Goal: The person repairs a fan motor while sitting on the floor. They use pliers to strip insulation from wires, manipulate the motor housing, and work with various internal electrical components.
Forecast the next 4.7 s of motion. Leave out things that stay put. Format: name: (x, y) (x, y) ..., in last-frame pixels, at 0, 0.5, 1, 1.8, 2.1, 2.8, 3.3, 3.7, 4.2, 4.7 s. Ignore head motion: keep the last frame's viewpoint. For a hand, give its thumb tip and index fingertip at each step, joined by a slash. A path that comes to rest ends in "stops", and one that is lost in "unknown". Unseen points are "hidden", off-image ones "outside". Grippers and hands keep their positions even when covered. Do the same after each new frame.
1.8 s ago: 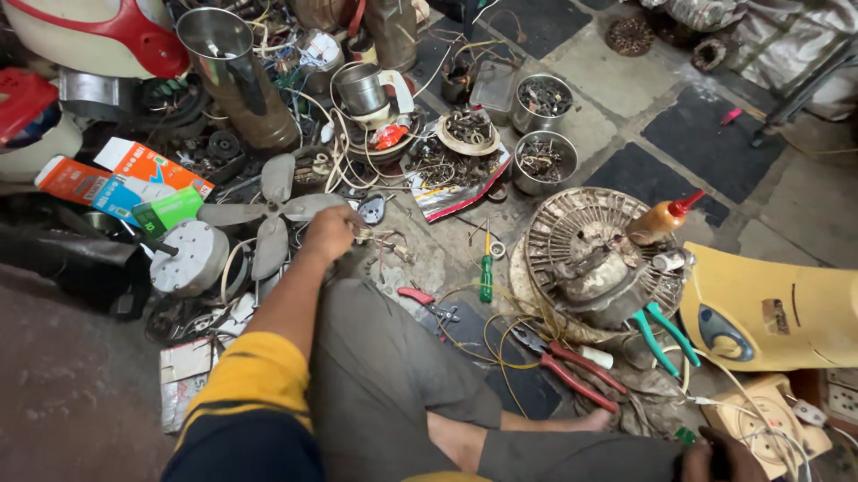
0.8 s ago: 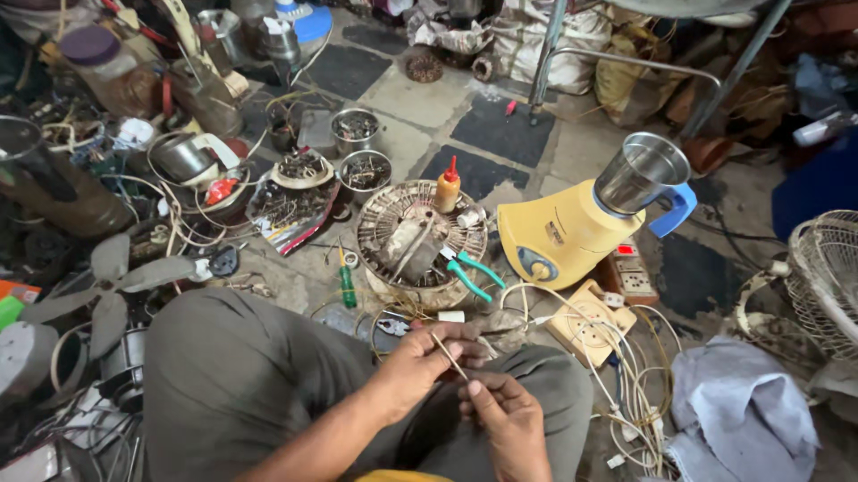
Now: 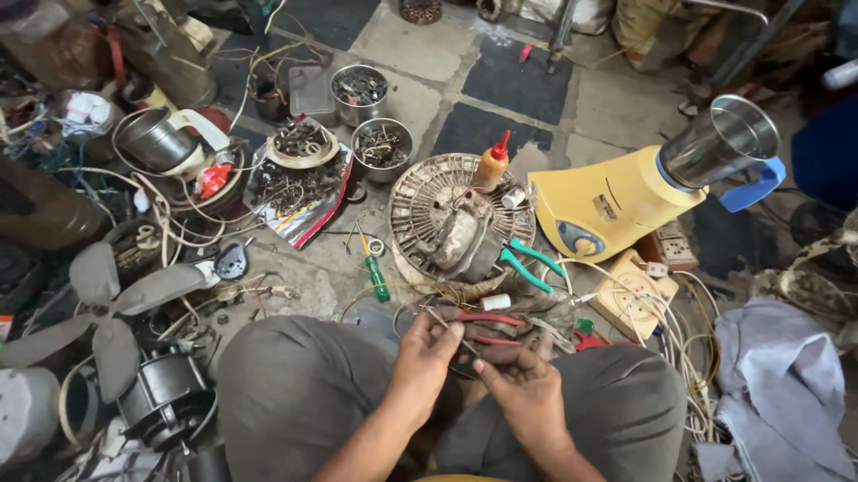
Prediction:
metal fan motor: (465, 244) (465, 244) (465, 244) (455, 253) (451, 271) (435, 247) (442, 254) (432, 247) stops
long thin metal bolt: (452, 332) (502, 325) (548, 319) hidden hidden hidden hidden (517, 254) (499, 236) (494, 231)
left hand: (455, 323)/(455, 322) (464, 367)/(456, 350) (439, 288)/(408, 274) (423, 246)/(412, 248) (420, 247)/(419, 223) (400, 225)/(405, 218) (404, 227)/(410, 228) (390, 226)/(403, 227) stops
right hand: (480, 367)/(483, 355) (493, 359)/(488, 351) (544, 287)/(533, 280) (472, 293)/(492, 274) (456, 309)/(464, 284) (457, 284)/(473, 253) (509, 283)/(506, 266) (549, 250)/(539, 239) (525, 231)/(515, 219) (512, 227)/(507, 215)

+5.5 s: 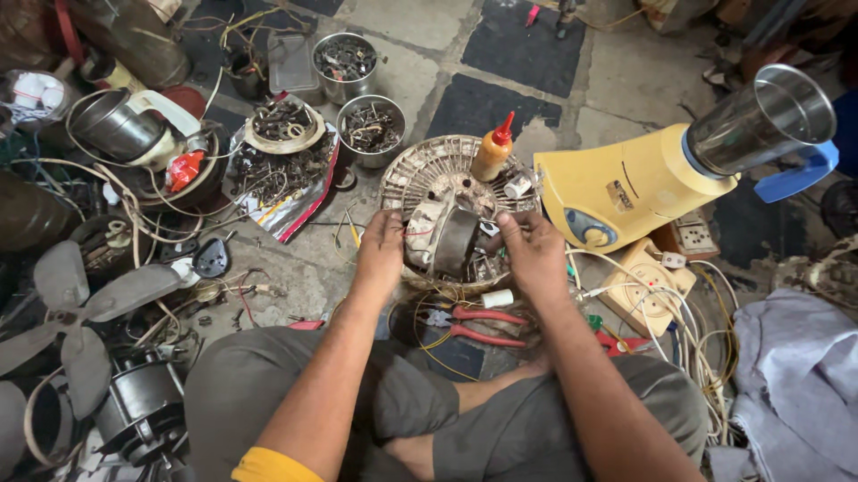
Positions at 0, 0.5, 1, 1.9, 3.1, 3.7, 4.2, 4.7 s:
left hand: (396, 216)/(406, 217) (405, 217)/(404, 220) (410, 213)/(407, 214) (414, 211)/(416, 199) (421, 217)/(425, 204) stops
right hand: (505, 219)/(503, 226) (507, 227)/(500, 235) (516, 241)/(513, 235) (500, 225)/(494, 232) (501, 228)/(502, 240) (500, 214)/(499, 229) stops

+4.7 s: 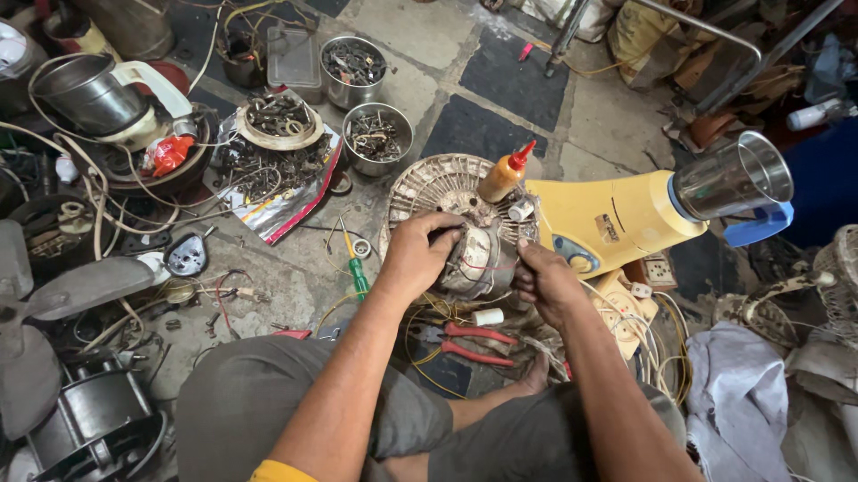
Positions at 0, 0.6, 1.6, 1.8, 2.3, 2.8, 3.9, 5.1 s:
metal fan motor: (479, 261) (478, 257) (472, 264) (482, 272) (470, 276) (453, 259) (450, 206) (460, 210)
left hand: (457, 235)/(460, 221) (456, 231)/(457, 219) (452, 245)/(458, 232) (445, 263)/(449, 247) (443, 292)/(478, 227) (457, 287)/(447, 217) (464, 227)/(431, 169) (463, 240)/(432, 167)
right hand: (522, 241)/(526, 259) (518, 238)/(518, 254) (466, 287)/(518, 250) (476, 305)/(517, 251) (483, 318)/(500, 255) (514, 258)/(510, 235) (484, 217)/(489, 206) (494, 212)/(504, 208)

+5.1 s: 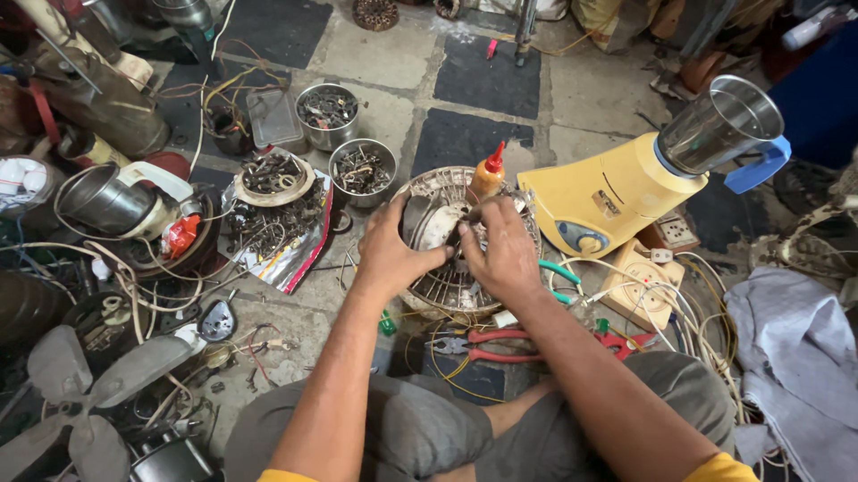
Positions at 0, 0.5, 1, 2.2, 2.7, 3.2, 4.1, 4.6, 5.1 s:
left hand: (447, 252)/(403, 190) (446, 246)/(402, 187) (445, 245)/(402, 188) (441, 242)/(405, 187) (440, 241)/(404, 186) (428, 247)/(401, 193) (427, 245)/(396, 197) (436, 249)/(400, 197) (435, 250)/(397, 195)
right hand: (466, 221)/(476, 214) (465, 232)/(470, 215) (458, 235)/(470, 214) (458, 214)/(467, 204) (457, 213)/(466, 206) (516, 243)/(531, 219) (542, 311)/(564, 277) (504, 366)/(494, 346) (481, 352)/(483, 327)

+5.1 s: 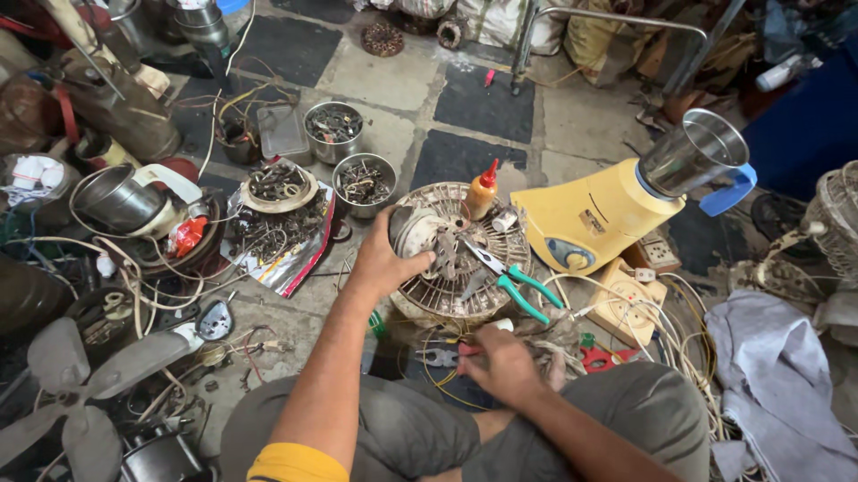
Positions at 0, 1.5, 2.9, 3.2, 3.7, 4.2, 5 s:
metal fan motor: (422, 237) (410, 227) (420, 229) (417, 225) (425, 236) (412, 236) (435, 255)
green-handled long-nose pliers: (513, 280) (522, 285) (450, 277) (437, 278) (444, 289) (408, 365) (417, 330)
left hand: (430, 257)/(396, 205) (401, 237)/(404, 217) (444, 252)/(381, 234) (441, 251)/(381, 234) (395, 241)/(394, 231) (368, 237)/(400, 225) (386, 243)/(421, 236)
right hand: (472, 358)/(474, 334) (533, 327)/(532, 312) (476, 320)/(478, 288) (469, 326)/(477, 296) (481, 323)/(482, 290) (476, 390)/(440, 362) (490, 358)/(449, 343)

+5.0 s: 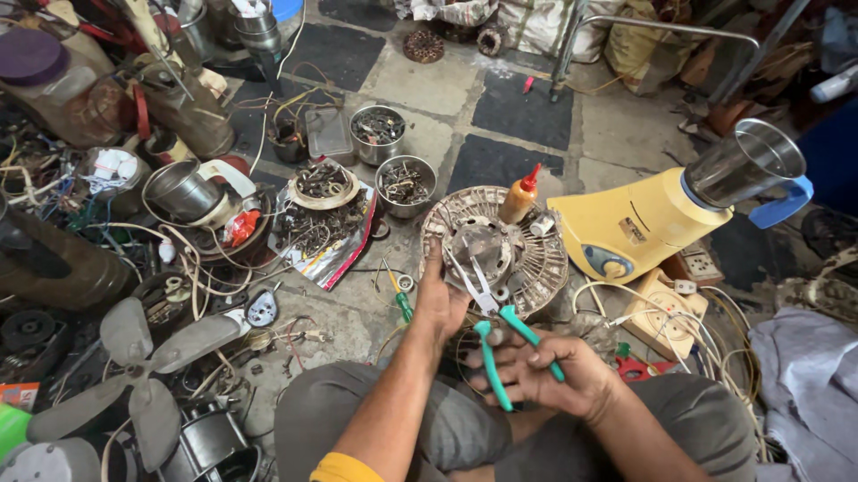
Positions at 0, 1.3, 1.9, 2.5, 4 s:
green-handled long-nose pliers: (496, 321) (495, 336) (572, 288) (566, 278) (557, 276)
left hand: (432, 243)/(465, 238) (439, 247)/(458, 251) (440, 250)/(459, 254) (443, 248)/(463, 255) (452, 245)/(468, 247)
right hand: (538, 360)/(496, 343) (522, 385)/(497, 359) (605, 343)/(593, 295) (595, 326)/(586, 292) (592, 324)/(577, 308)

